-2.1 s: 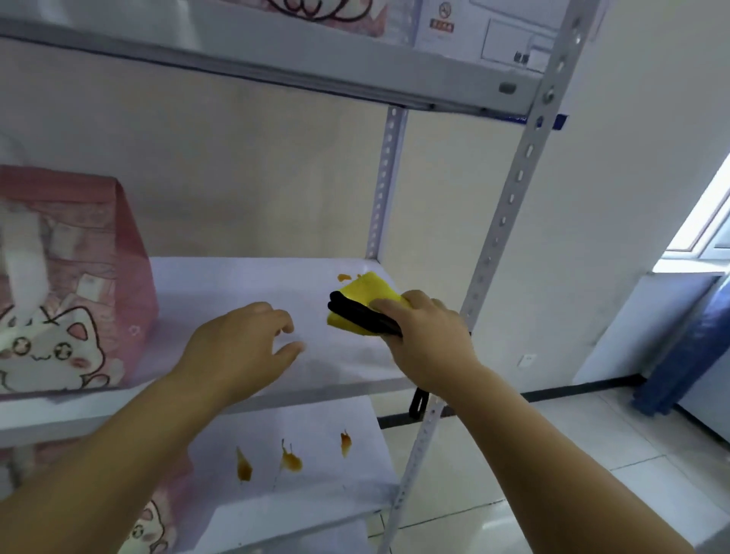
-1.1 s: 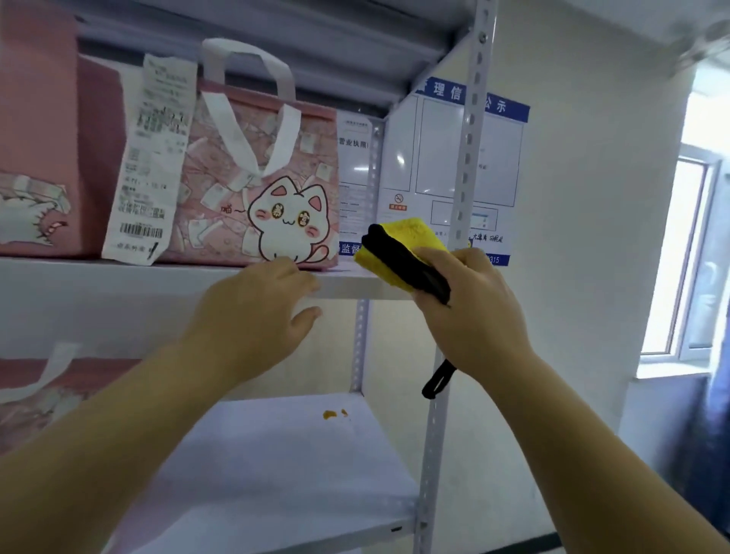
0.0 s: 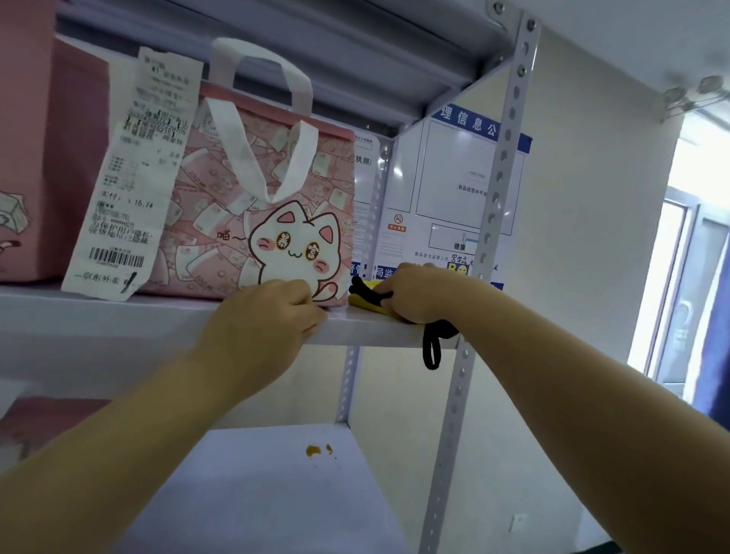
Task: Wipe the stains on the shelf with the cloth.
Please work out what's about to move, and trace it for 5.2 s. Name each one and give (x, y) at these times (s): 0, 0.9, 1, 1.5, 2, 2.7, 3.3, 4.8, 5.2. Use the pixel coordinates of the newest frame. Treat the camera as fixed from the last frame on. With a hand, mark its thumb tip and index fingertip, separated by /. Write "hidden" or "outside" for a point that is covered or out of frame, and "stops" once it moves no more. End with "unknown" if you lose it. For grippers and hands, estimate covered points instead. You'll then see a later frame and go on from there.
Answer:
yellow cloth with black trim: (371, 296) (372, 288) (372, 287) (372, 289) (374, 288) (411, 331) (316, 535) (297, 446) (272, 449)
left hand: (312, 320)/(311, 326) (308, 333)/(315, 324) (308, 333)/(313, 327) (311, 323)/(317, 324) (312, 329)/(318, 327) (294, 370)/(304, 332) outside/(247, 525) (250, 508)/(251, 499) (252, 506)/(249, 498)
right hand: (379, 296)/(380, 302) (396, 295)/(367, 289) (399, 294)/(365, 288) (367, 299)/(368, 296) (390, 296)/(371, 297) (437, 353)/(401, 320) outside/(319, 523) (306, 457)/(295, 444) (279, 461)/(270, 449)

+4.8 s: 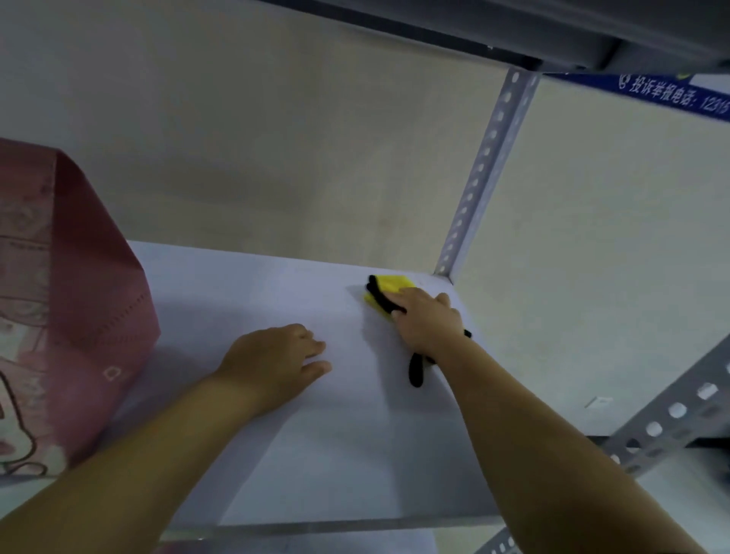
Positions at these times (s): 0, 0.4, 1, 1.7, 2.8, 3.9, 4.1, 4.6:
yellow cloth with black trim: (388, 292) (357, 291) (419, 321) (384, 551) outside (365, 527) (383, 469) (353, 482)
left hand: (329, 361)/(330, 344) (331, 360)/(329, 342) (319, 391)/(311, 372) outside outside outside outside outside
right hand: (399, 308)/(385, 290) (365, 306)/(353, 290) (424, 340)/(419, 323) outside/(380, 543) outside (374, 551)/(364, 523) (385, 491)/(379, 460) (360, 504)/(351, 477)

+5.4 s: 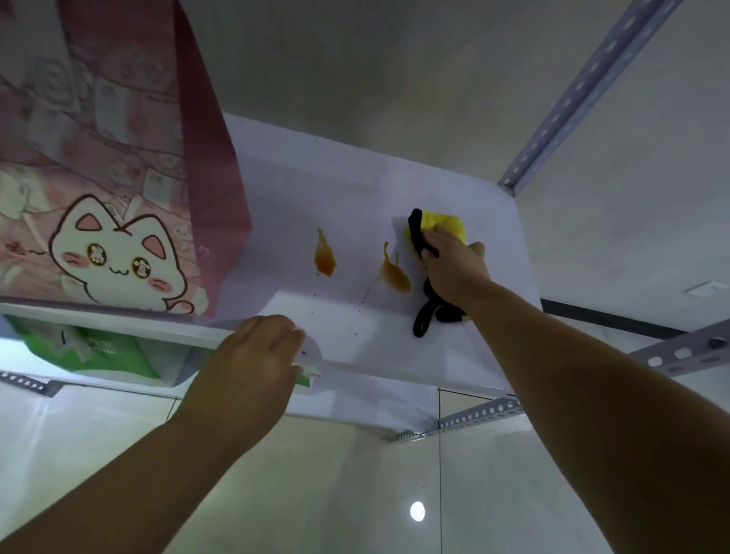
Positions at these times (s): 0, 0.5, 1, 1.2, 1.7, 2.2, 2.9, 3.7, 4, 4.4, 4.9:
yellow cloth with black trim: (436, 232) (388, 297) (392, 259) (371, 318) (375, 305) (392, 332) (396, 286) (370, 232) (304, 234) (337, 258) (403, 299)
left hand: (279, 387)/(291, 347) (248, 388)/(262, 370) (267, 349)/(264, 360) (260, 360)/(264, 361) (269, 344)/(273, 343) (274, 345)/(278, 340) (250, 393)/(260, 381) (267, 378)/(272, 364) (263, 372)/(272, 364) (240, 383)/(253, 355) (200, 418)/(236, 360)
right hand: (429, 246)/(420, 232) (386, 325)/(373, 301) (386, 276)/(379, 254) (373, 355)/(358, 327) (382, 310)/(364, 303) (381, 329)/(418, 343) (402, 299)/(416, 268) (370, 231)/(378, 207) (313, 237)/(301, 216) (339, 263)/(335, 241) (404, 305)/(409, 278)

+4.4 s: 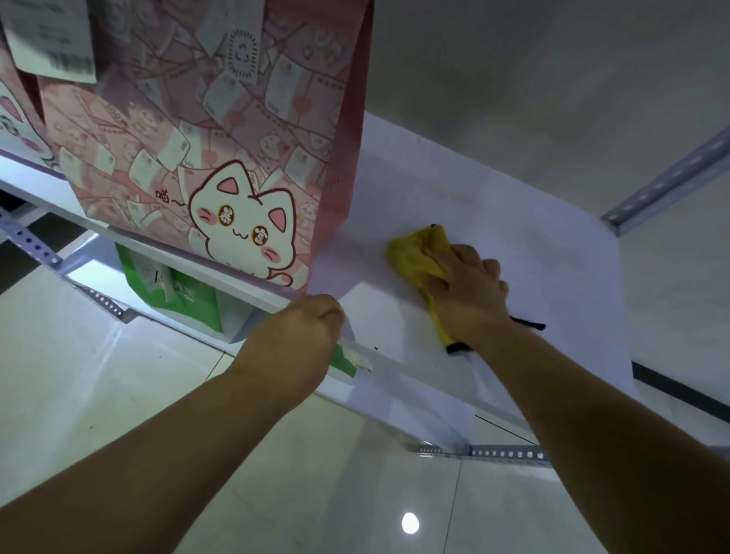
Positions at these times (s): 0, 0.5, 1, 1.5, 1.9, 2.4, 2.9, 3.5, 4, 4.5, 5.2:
yellow cloth with black trim: (422, 263) (483, 320) (456, 352) (428, 430) (456, 495) (423, 444) (425, 395) (417, 396) (451, 343) (417, 359) (431, 341)
left hand: (309, 362)/(328, 339) (270, 385)/(310, 339) (284, 362)/(320, 326) (305, 436)/(325, 388) (353, 498)/(358, 466) (362, 451)/(363, 432) (369, 411)/(372, 401) (373, 410)/(371, 404) stops
right hand: (424, 268)/(423, 245) (484, 327)/(492, 299) (458, 370)/(464, 341) (428, 455)/(432, 412) (459, 503)/(459, 466) (425, 448)/(429, 429) (424, 402)/(432, 384) (416, 403)/(422, 385) (450, 347)/(461, 338) (420, 369)/(423, 350) (432, 348)/(438, 332)

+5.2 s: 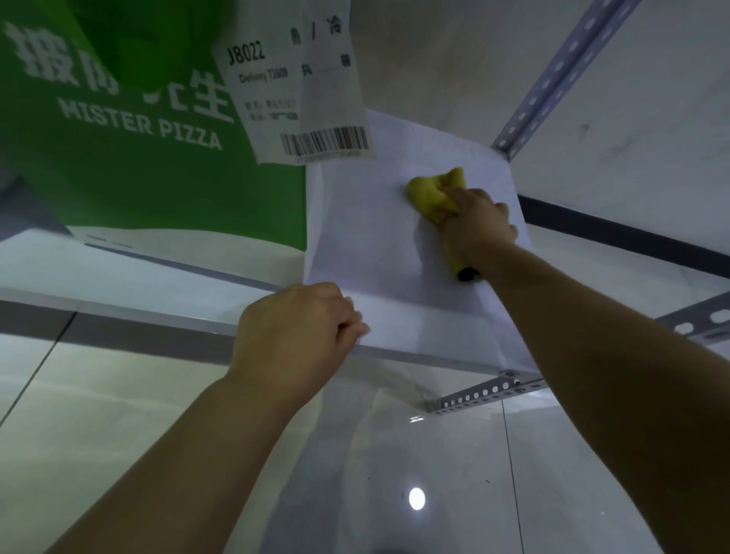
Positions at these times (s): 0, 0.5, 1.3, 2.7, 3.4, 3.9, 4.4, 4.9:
yellow cloth with black trim: (438, 199) (416, 219) (422, 293) outside outside outside outside outside
green pizza bag with receipt marked 14: outside outside outside outside outside outside (81, 46) (116, 57)
left hand: (369, 320)/(355, 329) (366, 322)/(354, 330) (349, 351)/(345, 339) outside unknown
right hand: (445, 205)/(445, 182) (423, 229)/(418, 201) (435, 314)/(417, 274) outside outside outside outside outside

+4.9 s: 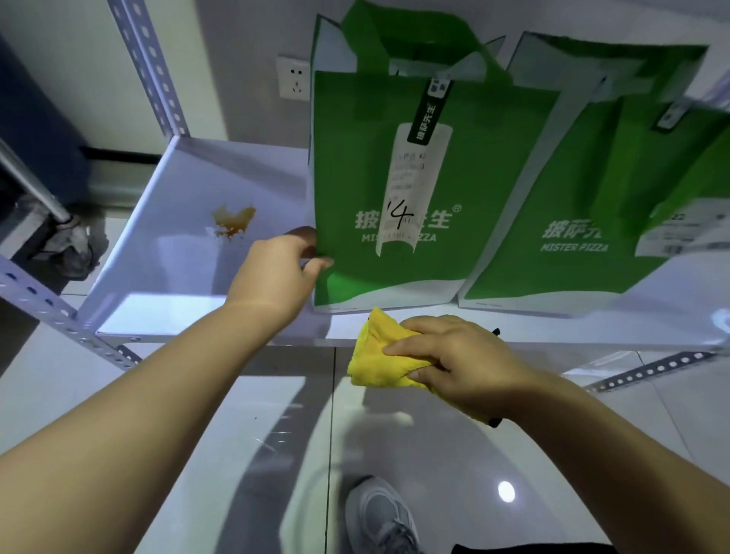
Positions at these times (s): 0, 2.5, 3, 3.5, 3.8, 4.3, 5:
yellow cloth with black trim: (383, 352) (166, 265) (170, 293) (156, 287) (226, 264) (161, 308) outside
green pizza bag with receipt marked 14: (413, 185) (419, 212) stops
left hand: (325, 256)/(326, 249) (14, 269)/outside (3, 262)/outside (2, 260)/outside (11, 268)/outside (3, 263)/outside unknown
right hand: (405, 371)/(377, 346) (185, 270)/(165, 253) (193, 302)/(174, 282) (175, 299)/(157, 282) (242, 280)/(226, 255) (186, 316)/(160, 299) outside

